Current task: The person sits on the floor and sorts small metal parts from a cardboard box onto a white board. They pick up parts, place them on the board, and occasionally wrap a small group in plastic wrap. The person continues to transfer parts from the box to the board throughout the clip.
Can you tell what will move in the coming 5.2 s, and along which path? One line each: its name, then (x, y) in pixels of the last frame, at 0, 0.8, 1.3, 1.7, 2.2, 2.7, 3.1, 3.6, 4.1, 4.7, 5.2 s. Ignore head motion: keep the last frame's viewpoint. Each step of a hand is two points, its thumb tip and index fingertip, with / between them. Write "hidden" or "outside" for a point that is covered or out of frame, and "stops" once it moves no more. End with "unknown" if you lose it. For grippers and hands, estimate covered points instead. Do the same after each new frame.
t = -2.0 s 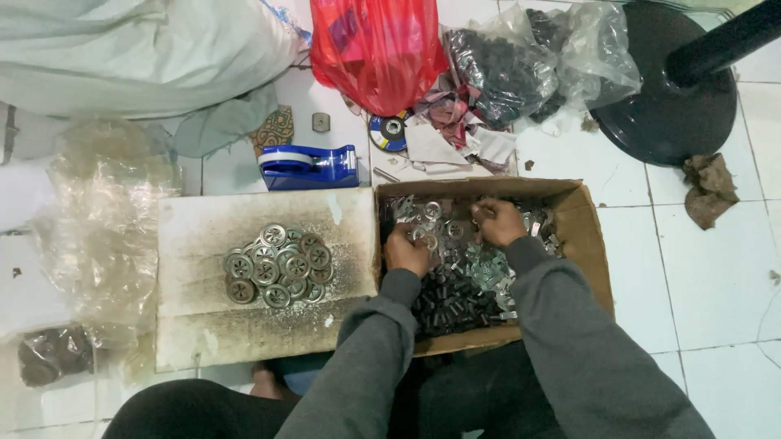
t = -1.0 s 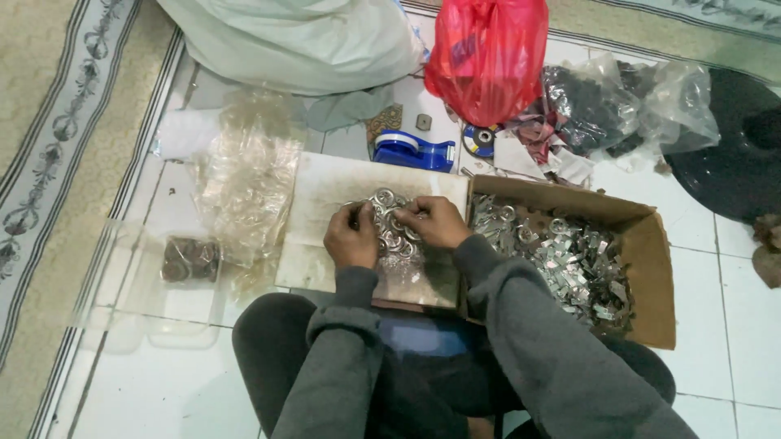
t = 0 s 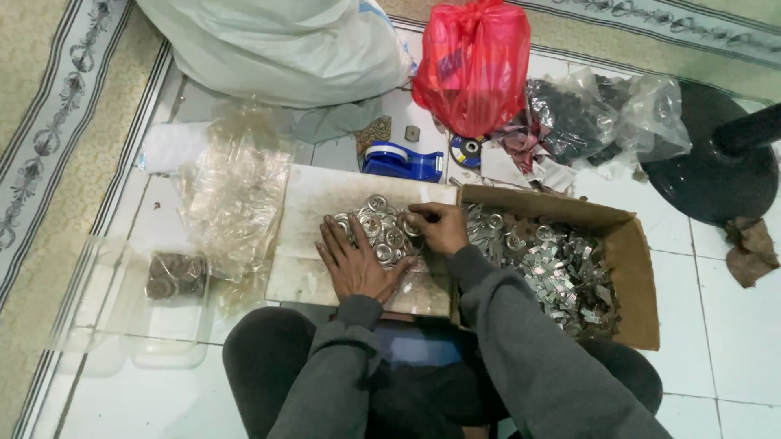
round slotted metal disc: hidden hidden hidden hidden hidden (529, 238) (524, 239) (518, 240) (531, 230) (628, 203) (469, 226)
round slotted metal disc: hidden hidden hidden hidden hidden hidden hidden hidden (511, 222) (502, 204) (368, 215)
left hand: (414, 260)/(349, 215) (505, 236)/(502, 230) (498, 225)/(498, 218) (501, 226)/(504, 216) (494, 229)/(493, 223) (497, 229)/(496, 219) (495, 229)/(495, 221) (495, 232)/(497, 223) (504, 234)/(510, 216) (495, 197)/(493, 192) (360, 214)/(365, 202)
right hand: (410, 215)/(411, 204) (567, 209)/(571, 210) (547, 229)/(552, 221) (544, 238)/(553, 225) (533, 233)/(546, 229) (543, 236)/(547, 230) (540, 241)/(545, 239) (512, 252)/(514, 241) (538, 232)/(534, 227) (617, 208)/(622, 203) (472, 215)/(469, 215)

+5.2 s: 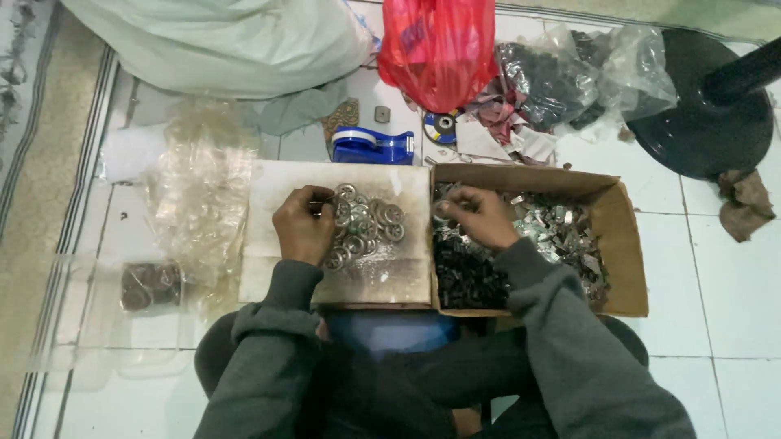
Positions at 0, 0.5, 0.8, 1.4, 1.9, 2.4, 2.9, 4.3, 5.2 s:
round slotted metal disc: hidden hidden hidden hidden hidden (519, 221) (479, 236) (458, 202) (456, 209)
left hand: (326, 207)/(330, 195) (322, 206)/(313, 188) (340, 207)/(330, 194) (479, 226)/(480, 205) (505, 262)/(500, 249) (522, 229)/(508, 224) (489, 244)/(483, 243) (454, 197)/(451, 200) (454, 206)/(449, 208)
right hand: (443, 197)/(442, 197) (341, 224)/(346, 195) (341, 231)/(347, 196) (527, 201)/(531, 191) (549, 204)/(552, 201) (530, 216)/(528, 213) (529, 223)/(525, 216) (480, 230)/(482, 214) (527, 250)/(518, 237)

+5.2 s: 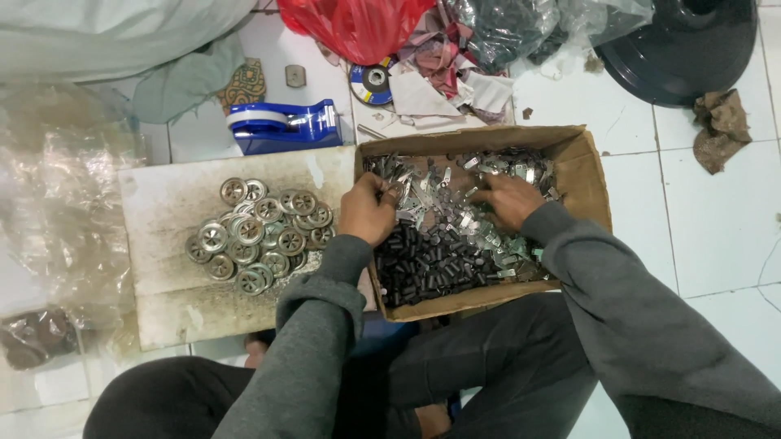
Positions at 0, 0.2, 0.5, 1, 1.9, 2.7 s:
pile of round metal discs: (257, 234) (257, 234) (257, 234) (279, 228) (275, 231) (272, 231)
round slotted metal disc: (393, 191) (398, 200) (400, 215) hidden hidden hidden
left hand: (389, 189)/(385, 190) (401, 200)/(398, 199) (390, 213)/(390, 206) (296, 311)/(222, 206) (285, 264)/(255, 195) (91, 274)/(58, 287)
right hand: (486, 217)/(475, 203) (501, 219)/(488, 212) (418, 212)/(415, 198) (297, 222)/(298, 216) (260, 256)/(245, 205) (123, 291)/(107, 265)

